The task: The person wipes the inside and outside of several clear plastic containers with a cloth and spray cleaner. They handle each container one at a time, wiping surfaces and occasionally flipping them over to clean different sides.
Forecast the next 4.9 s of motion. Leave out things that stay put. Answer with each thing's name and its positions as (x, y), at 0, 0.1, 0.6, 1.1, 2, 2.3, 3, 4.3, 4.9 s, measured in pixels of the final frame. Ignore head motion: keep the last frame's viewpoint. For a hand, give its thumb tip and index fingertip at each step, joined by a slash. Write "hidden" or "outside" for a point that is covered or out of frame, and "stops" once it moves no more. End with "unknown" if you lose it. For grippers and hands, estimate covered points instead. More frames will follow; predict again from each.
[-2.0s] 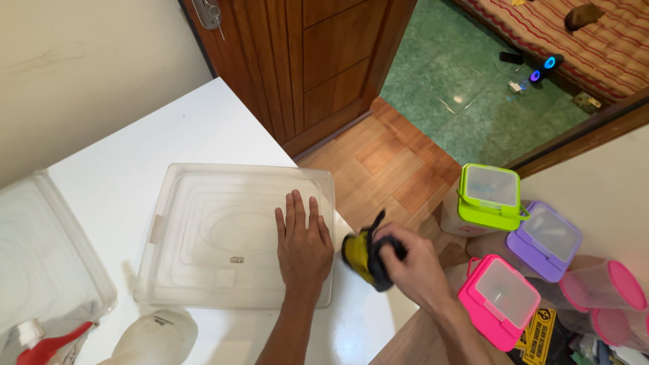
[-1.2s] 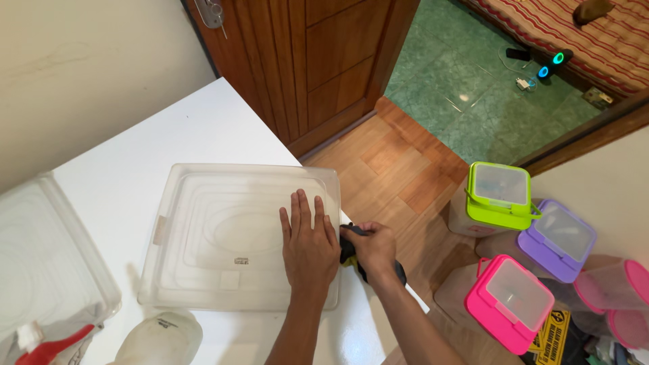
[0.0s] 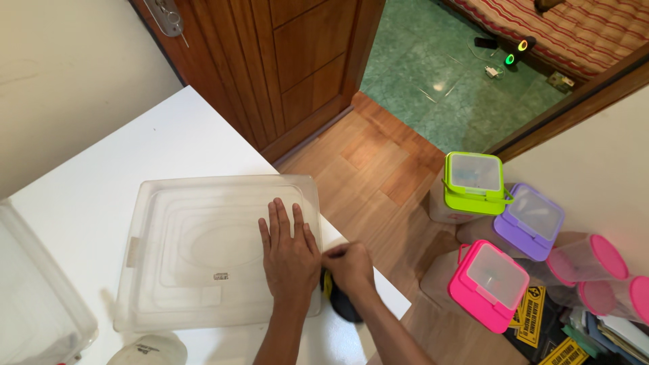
black and yellow cloth: (341, 300) (338, 277) (337, 294) (336, 292) (349, 264) (339, 243) (366, 275) (336, 220) (334, 240)
shallow clear plastic container: (220, 252) (219, 252) (219, 253) (220, 253) (233, 235) (234, 239) (248, 226) (229, 239) (222, 244)
left hand: (306, 226)/(294, 204) (306, 225)/(292, 205) (303, 220)/(289, 200) (303, 218)/(288, 198) (284, 191)/(264, 173) (301, 278)/(301, 241) (326, 255)/(319, 222) (312, 217)/(307, 199) (258, 267)/(275, 240)
right hand: (323, 258)/(327, 257) (321, 236)/(326, 236) (325, 251)/(320, 245) (323, 259)/(328, 257) (340, 240)/(347, 230) (328, 218)/(328, 213) (360, 246)/(361, 245) (339, 192)/(342, 195) (325, 215)/(330, 217)

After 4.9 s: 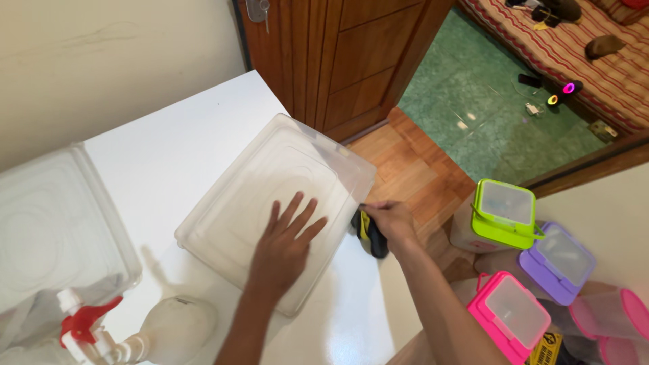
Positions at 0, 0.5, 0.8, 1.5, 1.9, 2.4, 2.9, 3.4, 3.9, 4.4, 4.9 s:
black and yellow cloth: (368, 232) (338, 288) (348, 235) (343, 219) (338, 268) (341, 262) (373, 253) (374, 279) (352, 285) stops
shallow clear plastic container: (278, 211) (275, 210) (265, 206) (259, 206) (258, 204) (258, 202) (288, 192) (289, 190) (306, 195) stops
left hand: (306, 238)/(325, 217) (311, 246)/(322, 226) (317, 237)/(321, 214) (316, 234)/(313, 208) (316, 231)/(312, 206) (316, 222)/(312, 199) (341, 200)/(335, 179) (283, 197)/(275, 178) (328, 251)/(257, 212) stops
right hand: (364, 207)/(368, 210) (331, 259)/(335, 262) (344, 213)/(349, 215) (335, 197)/(343, 199) (332, 238)/(332, 238) (332, 237)/(336, 239) (364, 226)/(360, 229) (380, 261)/(377, 259) (362, 272)/(367, 263) (353, 271)/(355, 263) (365, 273)/(370, 264)

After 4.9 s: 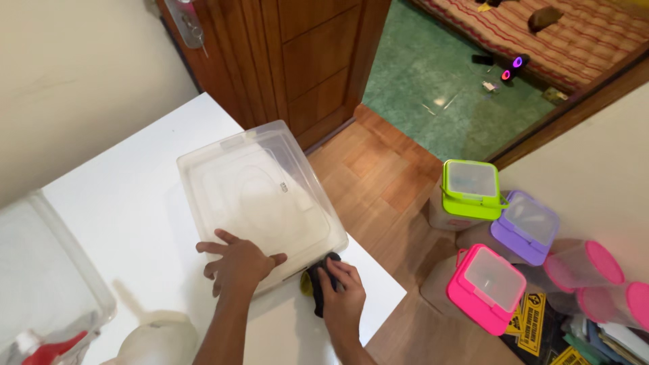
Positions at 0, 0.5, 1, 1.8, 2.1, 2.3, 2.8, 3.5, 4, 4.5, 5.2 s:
black and yellow cloth: (317, 281) (309, 257) (324, 262) (348, 254) (359, 219) (348, 242) (350, 231) (332, 289) (347, 248) (348, 230) (321, 308)
left hand: (286, 256)/(213, 234) (288, 257)/(216, 232) (290, 258)/(218, 230) (280, 291)/(274, 276) (298, 269)/(291, 271) (299, 272)/(286, 272) (313, 285)/(281, 261) (306, 284)/(289, 272) (308, 285)/(292, 274) (308, 283)/(293, 274) (310, 281)/(293, 268)
right hand: (328, 269)/(332, 260) (305, 284)/(292, 268) (327, 256)/(348, 242) (352, 237)/(351, 237) (360, 201)/(357, 201) (350, 224)/(345, 224) (354, 211)/(348, 218) (334, 264)/(328, 262) (346, 225)/(352, 227) (350, 211)/(348, 209) (325, 287)/(326, 287)

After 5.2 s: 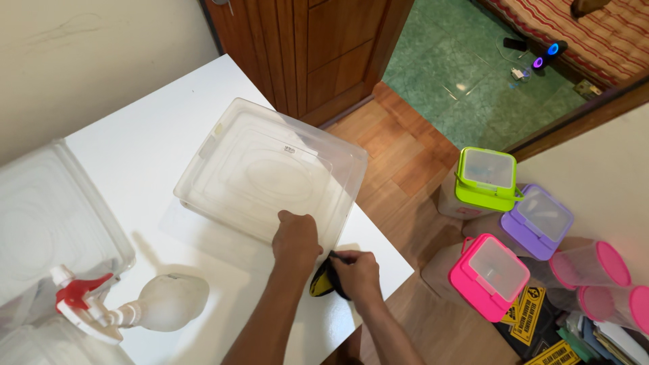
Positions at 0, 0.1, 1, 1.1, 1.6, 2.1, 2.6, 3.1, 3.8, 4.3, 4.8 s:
black and yellow cloth: (327, 278) (333, 261) (373, 235) (379, 231) (382, 227) (382, 202) (351, 234) (349, 239) (354, 234) (371, 223) (342, 240)
shallow clear plastic container: (272, 178) (271, 179) (290, 175) (291, 176) (297, 184) (291, 186) (291, 184) (290, 189) (294, 189) (291, 189) (281, 195)
left hand: (319, 252)/(303, 237) (317, 251)/(304, 237) (343, 241)/(326, 225) (323, 232)/(307, 200) (332, 242)/(298, 196) (318, 241)/(309, 195) (308, 242)/(307, 190) (305, 245)/(316, 188) (310, 249)/(320, 191) (297, 240)/(316, 193) (309, 251)/(311, 192)
right hand: (332, 259)/(333, 259) (341, 241)/(343, 242) (377, 220)/(384, 215) (393, 218)/(396, 215) (395, 210)/(397, 205) (402, 190)/(403, 186) (360, 229)/(365, 222) (357, 235)/(359, 227) (361, 224)/(366, 229) (378, 205)/(395, 208) (346, 222)/(354, 225)

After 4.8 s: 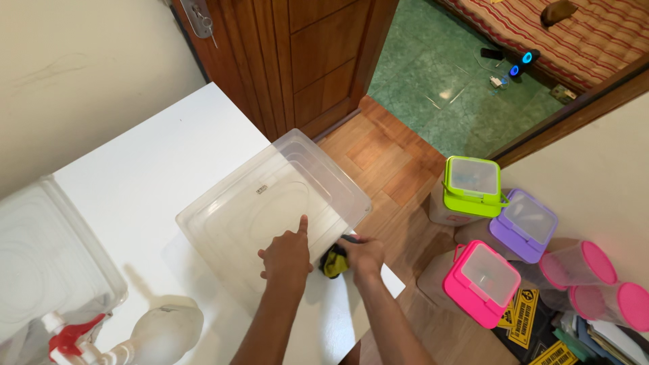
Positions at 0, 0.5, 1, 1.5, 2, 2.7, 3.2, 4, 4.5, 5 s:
black and yellow cloth: (336, 260) (355, 237) (370, 222) (297, 282) (288, 280) (244, 290) (240, 359) outside stops
shallow clear plastic container: (272, 219) (274, 220) (269, 217) (262, 216) (246, 225) (237, 228) (228, 244) (264, 224) (230, 192) (208, 272)
clear plastic lid with green sticker: hidden hidden hidden hidden hidden hidden hidden hidden (230, 194) (185, 273)
left hand: (303, 274)/(302, 214) (294, 272)/(301, 219) (284, 263)/(291, 231) (261, 275)/(260, 275) (210, 304)/(215, 291) (207, 330)/(199, 295) outside/(176, 349) (253, 313)/(214, 312) (250, 309)/(222, 304) (203, 361)/(196, 339)
right hand: (338, 241)/(346, 243) (358, 225)/(367, 224) (379, 218)/(384, 215) (279, 295)/(289, 285) (274, 315)/(267, 301) (226, 347)/(205, 335) outside/(202, 363) (316, 172)/(334, 169) (285, 151)/(295, 140) (291, 285)/(265, 263)

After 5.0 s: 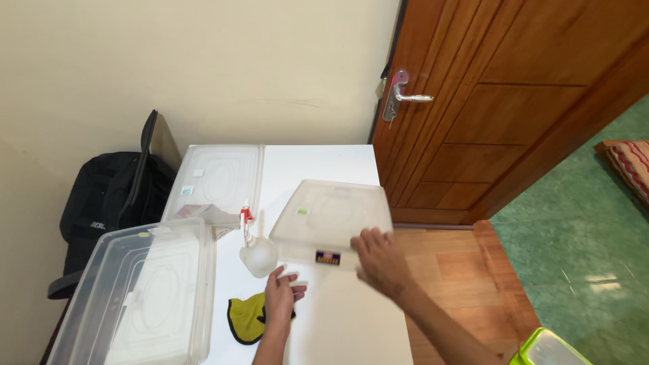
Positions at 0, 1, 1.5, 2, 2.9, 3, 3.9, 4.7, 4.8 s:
black and yellow cloth: (250, 317) (249, 310) (253, 316) (272, 306) stops
shallow clear plastic container: (332, 228) (329, 256) (329, 256) (352, 251) (362, 251) (362, 251) (372, 240) (356, 238) (355, 238)
clear plastic lid with green sticker: (333, 217) (321, 249) (321, 249) (354, 244) (376, 242) (376, 242) (410, 185) (310, 187) (312, 182)
left hand: (284, 280)/(285, 268) (271, 311)/(276, 298) (286, 298)/(276, 284) (407, 318)/(405, 304) (411, 305)/(408, 300) (411, 305)/(408, 299) (392, 226)/(381, 227) (243, 196)/(249, 201) (228, 201)/(240, 207)
right hand: (357, 267)/(356, 243) (275, 304)/(267, 305) (319, 279)/(319, 273) (421, 291)/(415, 293) (426, 295)/(416, 287) (424, 296)/(414, 289) (417, 274)/(411, 281) (393, 238)/(388, 242) (403, 227)/(379, 237)

